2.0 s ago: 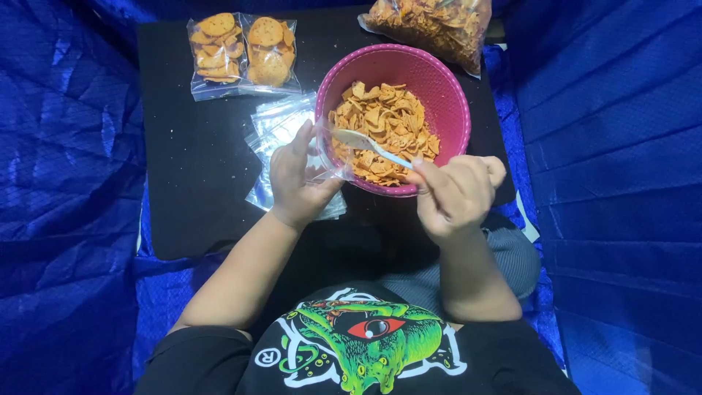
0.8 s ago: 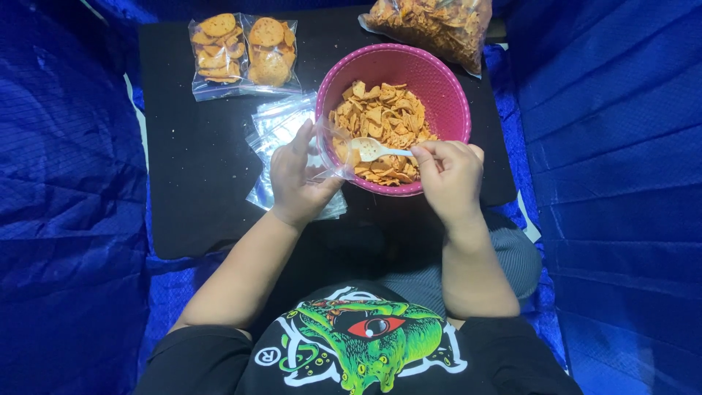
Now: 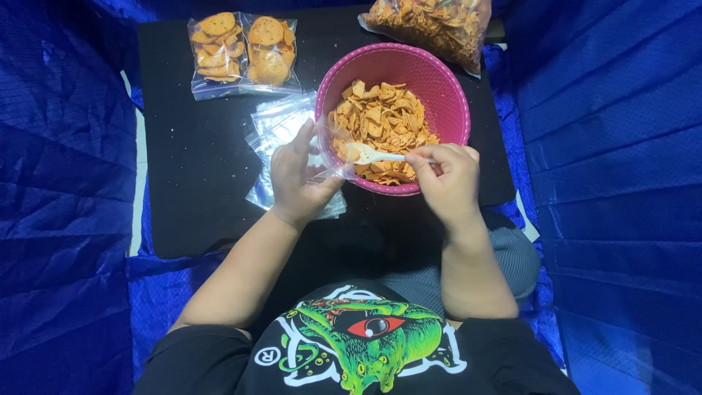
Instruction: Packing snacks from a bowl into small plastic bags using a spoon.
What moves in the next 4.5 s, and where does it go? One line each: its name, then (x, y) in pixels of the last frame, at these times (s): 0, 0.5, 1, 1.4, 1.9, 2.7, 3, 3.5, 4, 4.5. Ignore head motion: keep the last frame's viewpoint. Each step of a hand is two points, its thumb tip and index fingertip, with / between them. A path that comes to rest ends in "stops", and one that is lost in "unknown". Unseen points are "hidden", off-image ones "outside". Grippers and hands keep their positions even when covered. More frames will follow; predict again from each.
white plastic spoon: (375, 155) (400, 140) (409, 137) (403, 140) (407, 139) (398, 140) (396, 138) (380, 152) (377, 152) (387, 138)
small clear zip bag: (327, 157) (327, 154) (279, 148) (257, 154) (289, 147) (307, 152) (313, 152) (311, 160) (310, 153) (310, 150)
left hand: (355, 169)/(312, 119) (356, 169)/(315, 118) (261, 132)/(237, 81) (193, 106)/(242, 86) (274, 130)/(280, 92) (343, 190)/(304, 98) (349, 190)/(310, 108) (323, 193)/(307, 107) (338, 193)/(297, 104) (338, 182)/(290, 103)
right hand: (405, 155)/(411, 157) (434, 152)/(443, 151) (442, 157)/(453, 154) (431, 154)/(442, 153) (437, 152)/(446, 149) (426, 151)/(437, 149) (413, 149)/(425, 148) (398, 154)/(410, 155) (403, 153)/(411, 157) (421, 148)/(430, 146)

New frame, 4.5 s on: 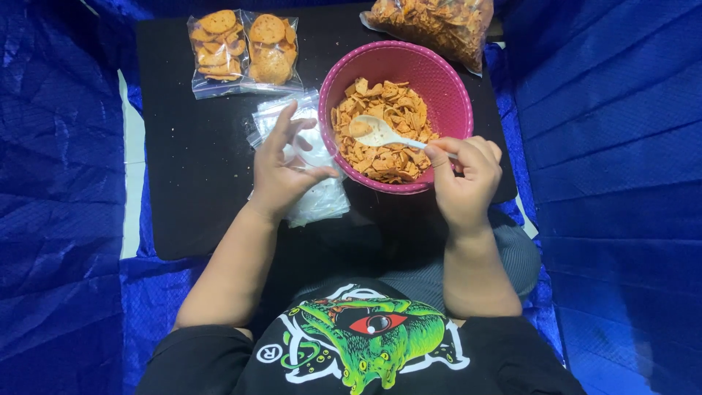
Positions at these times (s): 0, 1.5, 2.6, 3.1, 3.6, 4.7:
white plastic spoon: (389, 135) (383, 134) (379, 147) (390, 144) (391, 145) (377, 132)
small clear zip bag: (311, 147) (318, 152) (326, 150) stops
left hand: (340, 179)/(291, 100) (345, 180)/(315, 118) (351, 174)/(322, 116) (351, 176)/(323, 119) stops
right hand: (424, 145)/(432, 144) (411, 154)/(421, 152) (388, 148)/(401, 148) (419, 144)/(426, 148) (422, 145)/(430, 148) (412, 160)/(422, 152)

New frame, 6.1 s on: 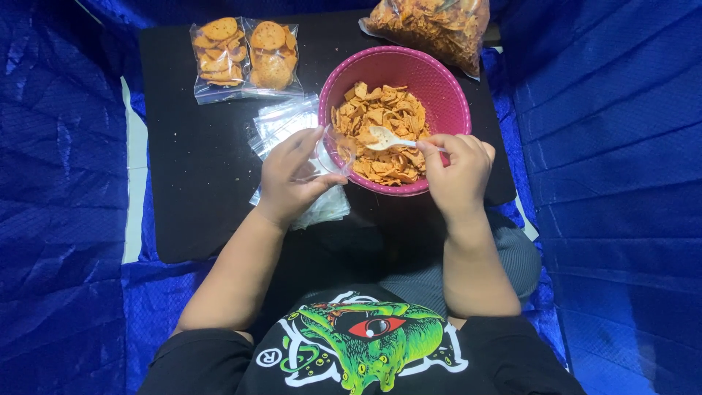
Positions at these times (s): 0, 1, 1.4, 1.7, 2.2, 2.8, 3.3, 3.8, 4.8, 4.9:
white plastic spoon: (392, 140) (385, 143) (384, 144) (390, 149) (390, 151) (379, 148) (375, 150) (374, 155) (399, 138) (390, 142)
right hand: (417, 142)/(426, 145) (403, 149)/(414, 148) (411, 143)/(419, 147) (417, 146)/(424, 149) (419, 147)/(424, 150) (400, 148)/(409, 150) (400, 147)/(409, 148) (400, 153)/(408, 153) (435, 144)/(441, 148) (422, 148)/(433, 150)

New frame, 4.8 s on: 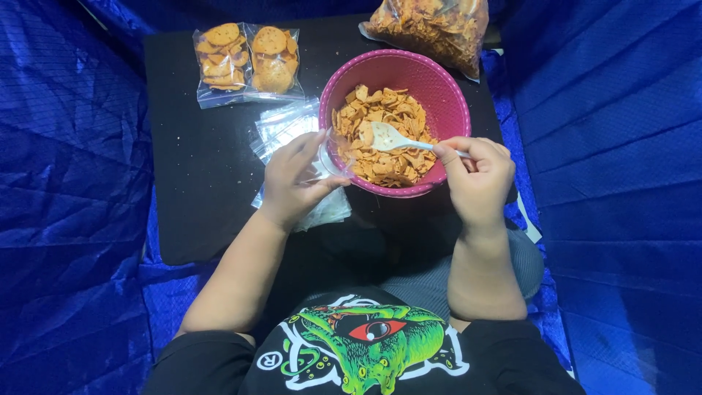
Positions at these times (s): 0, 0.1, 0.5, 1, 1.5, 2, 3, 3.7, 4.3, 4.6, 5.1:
white plastic spoon: (399, 139) (391, 143) (394, 133) (377, 144) (373, 148) (388, 134) (371, 144) (372, 143) (368, 147) (378, 150) (378, 153)
left hand: (355, 182)/(328, 128) (357, 179)/(329, 127) (354, 175)/(322, 123) (347, 175)/(321, 126) (355, 177)/(324, 122) (356, 179)/(328, 127) (348, 176)/(316, 126) stops
right hand: (435, 145)/(441, 149) (422, 150)/(433, 151) (418, 142)/(431, 142) (397, 146)/(406, 145) (398, 146)/(406, 146) (420, 145)/(431, 145) (392, 148)/(401, 147) (392, 145)/(400, 144) (396, 146)/(399, 143) (405, 154)/(413, 152) (400, 154)/(409, 156)

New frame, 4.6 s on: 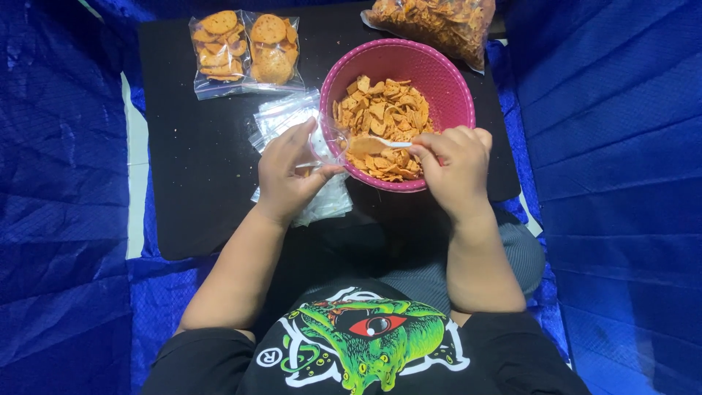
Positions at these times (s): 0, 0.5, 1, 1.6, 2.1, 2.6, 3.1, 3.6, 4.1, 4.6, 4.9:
white plastic spoon: (380, 144) (379, 147) (387, 142) (389, 127) (373, 143) (385, 142) (380, 139) (380, 146) (390, 130) (365, 127) (350, 144)
right hand: (407, 148)/(415, 146) (402, 148)/(412, 150) (422, 142)/(423, 147) (416, 135)/(427, 136) (392, 146)/(404, 147) (415, 139)/(421, 143) (398, 143)/(407, 142) (410, 143)/(412, 146) (408, 137)/(416, 137) (376, 121)/(388, 122) (354, 144)/(369, 144)

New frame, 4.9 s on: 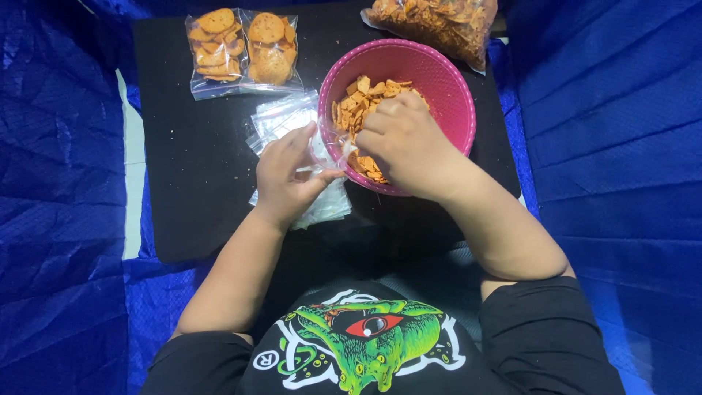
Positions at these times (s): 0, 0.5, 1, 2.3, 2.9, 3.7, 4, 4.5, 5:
white plastic spoon: (350, 147) (402, 134) (398, 131) (378, 145) (396, 135) (369, 129) (364, 128) (359, 132) (394, 135)
right hand: (353, 147)/(369, 148) (427, 137)/(422, 147) (417, 144)/(412, 143) (405, 136)/(410, 139) (429, 137)/(435, 144) (402, 131)/(411, 138) (400, 133)/(409, 136) (398, 140)/(405, 141) (417, 138)/(428, 142)

